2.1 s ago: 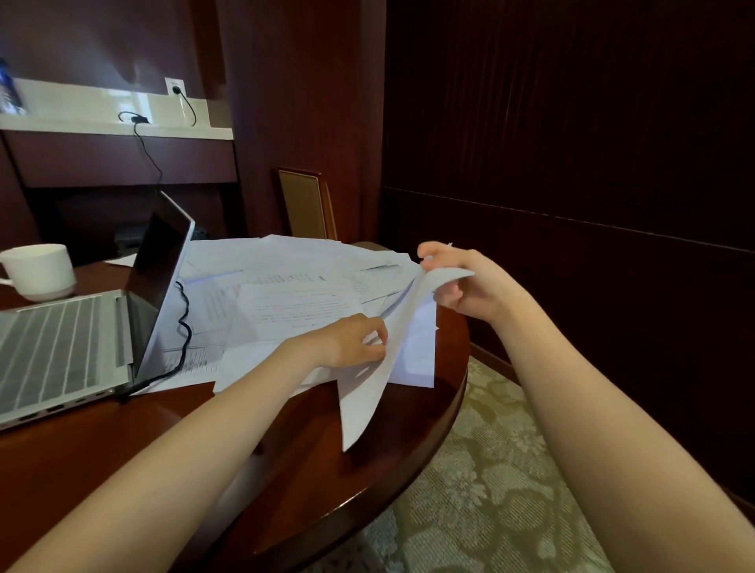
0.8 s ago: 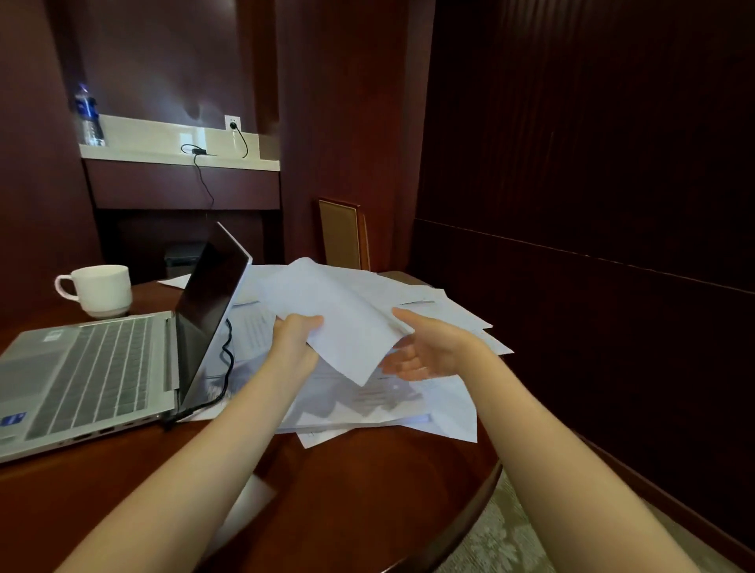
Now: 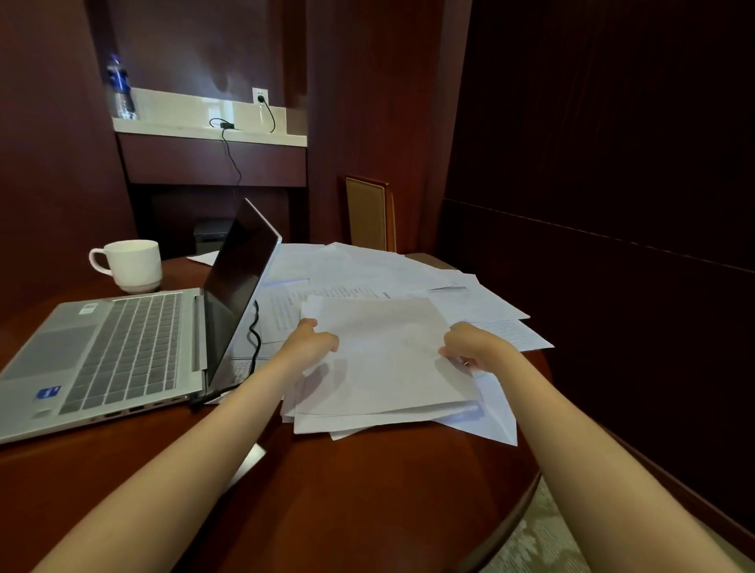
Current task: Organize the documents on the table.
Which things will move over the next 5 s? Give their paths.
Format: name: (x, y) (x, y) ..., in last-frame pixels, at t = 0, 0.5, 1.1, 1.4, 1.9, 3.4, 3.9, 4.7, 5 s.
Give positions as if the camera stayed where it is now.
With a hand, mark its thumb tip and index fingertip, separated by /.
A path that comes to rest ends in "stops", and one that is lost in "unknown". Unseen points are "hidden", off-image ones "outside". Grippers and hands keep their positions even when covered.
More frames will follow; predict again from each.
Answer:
thick stack of white papers: (380, 358) (369, 355) (412, 276) (426, 251) (425, 258) (385, 482) (379, 461) stops
printed document with red stamp: hidden hidden hidden hidden hidden (341, 303) (341, 303) (353, 293) (376, 283)
left hand: (331, 343)/(315, 318) (321, 336)/(301, 324) (358, 281)/(352, 255) (373, 238)/(354, 215) (368, 260)/(365, 248) (358, 410)/(348, 400) (334, 338)/(328, 316) (330, 322)/(345, 298) (319, 309)/(343, 294)
right hand: (449, 350)/(451, 349) (416, 346)/(422, 345) (452, 313)/(456, 295) (469, 254)/(482, 247) (471, 251)/(471, 244) (432, 367)/(414, 371) (398, 326)/(403, 324) (418, 334)/(405, 320) (439, 331)/(435, 336)

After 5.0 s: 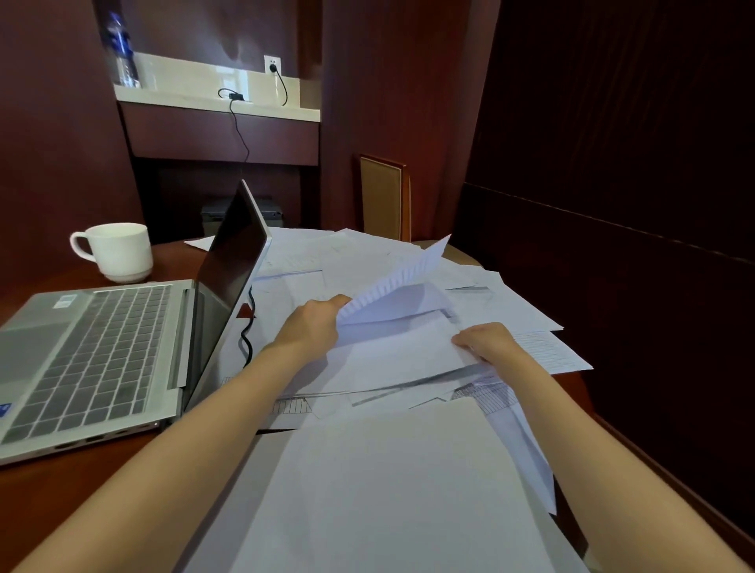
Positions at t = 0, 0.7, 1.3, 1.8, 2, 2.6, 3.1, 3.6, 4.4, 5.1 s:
printed document with red stamp: (389, 295) (416, 350) (408, 368) (430, 331) (428, 322) (431, 299) (455, 288) (393, 429) (378, 561) (352, 499)
thin bundle of blank white papers: hidden hidden hidden hidden hidden hidden hidden hidden (372, 359) (353, 350)
left hand: (321, 316)/(350, 297) (360, 360)/(358, 376) (347, 362)/(358, 351) (344, 328)/(343, 328) (344, 294)/(339, 272) (344, 261)/(339, 241) (348, 257)/(311, 192) (384, 304)/(387, 303) (362, 419)/(373, 416) (314, 337)/(295, 328)
right hand: (459, 345)/(455, 350) (492, 339)/(486, 355) (485, 361)/(478, 355) (547, 334)/(527, 321) (539, 335)/(527, 316) (516, 294)/(507, 286) (537, 287)/(529, 283) (488, 365)/(466, 356) (464, 409)/(455, 407) (380, 336)/(402, 312)

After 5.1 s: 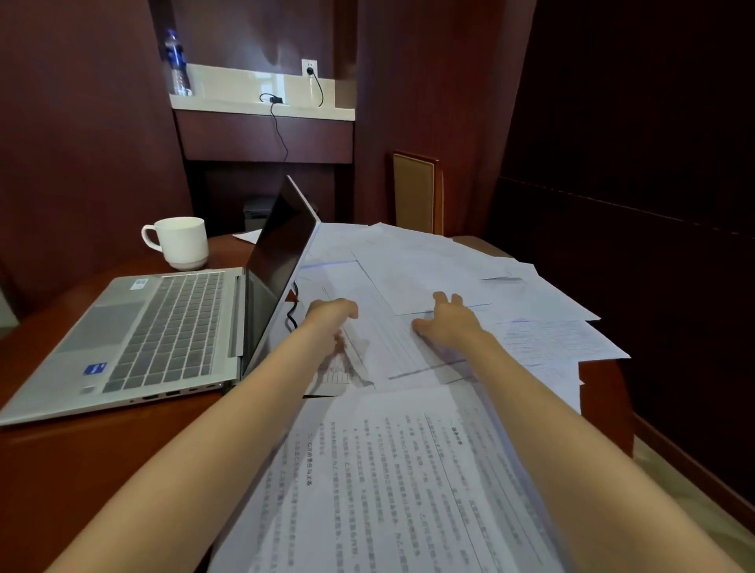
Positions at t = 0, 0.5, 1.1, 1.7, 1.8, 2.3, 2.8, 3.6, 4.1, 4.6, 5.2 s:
thin bundle of blank white papers: (389, 331) (380, 330) (395, 323) (396, 314) (395, 300) (393, 313) (400, 320) (438, 234) (438, 233) (466, 272) (455, 448)
left hand: (354, 317)/(336, 310) (351, 314)/(348, 311) (360, 332)/(367, 323) (355, 329)/(367, 307) (356, 327)/(371, 305) (346, 328)/(359, 315) (361, 319)/(362, 308) (391, 222)/(369, 205) (401, 229)/(386, 219) (422, 234)/(365, 177) (412, 337)/(400, 339)
right hand: (414, 319)/(436, 298) (395, 304)/(417, 315) (437, 301)/(431, 302) (385, 328)/(389, 297) (384, 328)/(383, 290) (412, 283)/(405, 276) (368, 328)/(363, 337) (494, 235)/(496, 231) (489, 256)/(483, 245) (524, 258)/(518, 267) (454, 351)/(454, 359)

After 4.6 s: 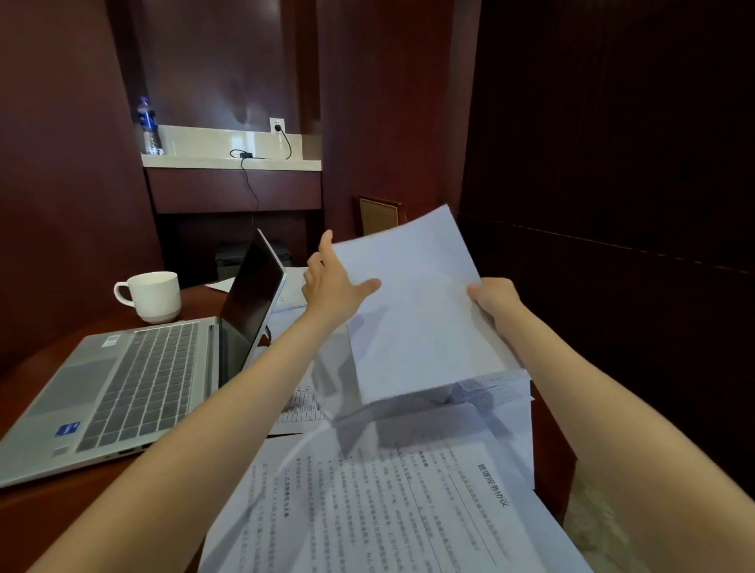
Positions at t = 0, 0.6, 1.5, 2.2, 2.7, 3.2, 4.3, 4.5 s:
thin bundle of blank white papers: (419, 307) (425, 479) (375, 516) (409, 475) stops
white paper bundle with torn edge: hidden hidden (358, 360) (364, 364) (362, 331) (378, 346) (420, 400) (418, 402)
left hand: (378, 276)/(325, 231) (376, 370)/(366, 373) (347, 420)/(322, 413) (341, 357)/(314, 361) (321, 314)/(326, 337) (348, 339)/(347, 334) (378, 416)/(389, 405) (383, 401)/(390, 392)
right hand: (471, 291)/(466, 299) (414, 379)/(415, 386) (426, 401)/(417, 401) (421, 367)/(426, 361) (459, 345)/(464, 342) (411, 372)/(416, 368) (500, 399)/(483, 408) (479, 359)/(464, 387)

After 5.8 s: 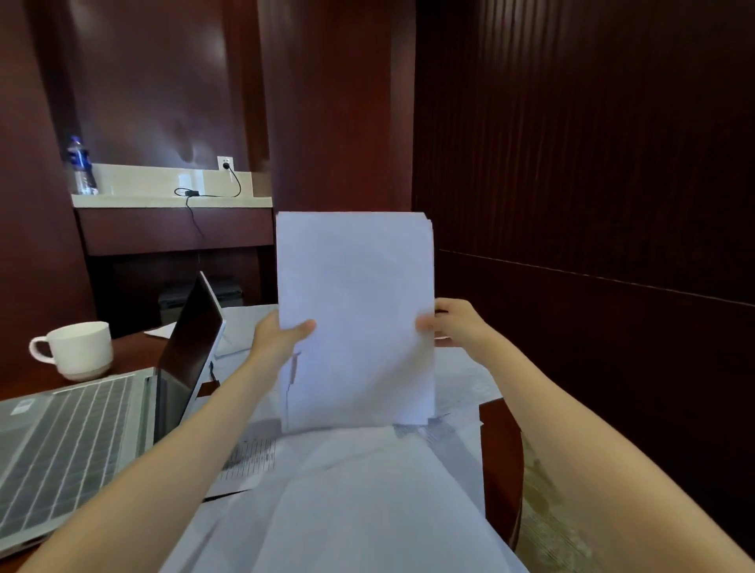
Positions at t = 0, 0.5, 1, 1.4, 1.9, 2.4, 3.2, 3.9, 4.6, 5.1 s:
white paper bundle with torn edge: (356, 319) (353, 311) (352, 313) (374, 352) (381, 500) (350, 553) (360, 571) (313, 549) stops
bundle of printed text pages: hidden hidden hidden hidden hidden (353, 376) (353, 376) (353, 376) (343, 358) (344, 359)
left hand: (313, 323)/(307, 311) (326, 310)/(314, 305) (315, 309)/(306, 306) (325, 328)/(291, 283) (362, 388)/(360, 384) (332, 436)/(332, 446) (301, 442)/(308, 447) (281, 413)/(254, 399) (279, 387)/(274, 381) (279, 376)/(265, 381)
right hand: (416, 323)/(412, 315) (380, 317)/(400, 307) (406, 332)/(396, 331) (421, 341)/(425, 344) (381, 406)/(385, 412) (385, 423)/(384, 424) (389, 454)/(382, 452) (322, 407)/(346, 382) (372, 380)/(368, 378) (364, 370)/(366, 376)

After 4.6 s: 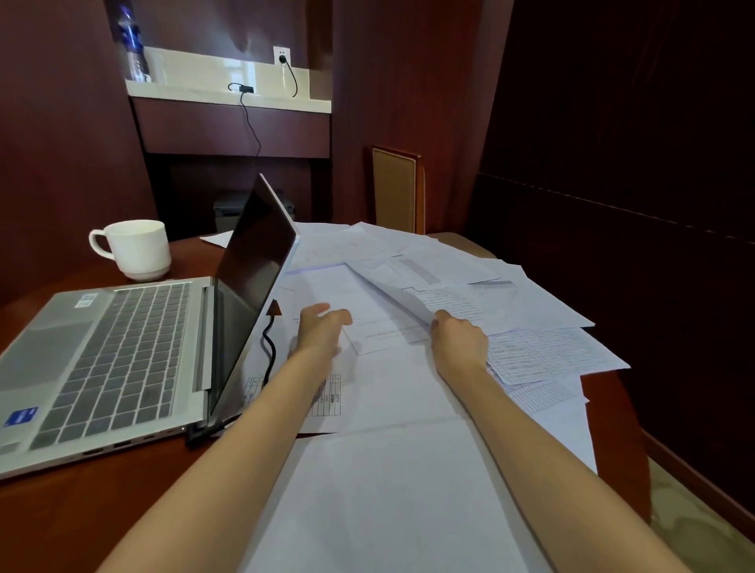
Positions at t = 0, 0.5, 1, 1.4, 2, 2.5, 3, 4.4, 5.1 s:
bundle of printed text pages: (436, 301) (439, 304) (437, 301) (436, 298) (404, 326) (412, 351) (412, 358) (460, 211) (472, 239)
left hand: (345, 319)/(339, 311) (347, 308)/(328, 309) (325, 302)/(300, 305) (309, 303)/(312, 315) (384, 352)/(378, 372) (386, 369)/(387, 379) (319, 347)/(339, 336) (401, 222)/(415, 192) (360, 246)/(361, 223)
right hand: (451, 326)/(444, 323) (444, 314)/(443, 321) (445, 313)/(444, 320) (446, 312)/(444, 318) (434, 302)/(432, 312) (395, 306)/(393, 309) (366, 351)/(361, 354) (464, 276)/(435, 295) (502, 269)/(503, 249)

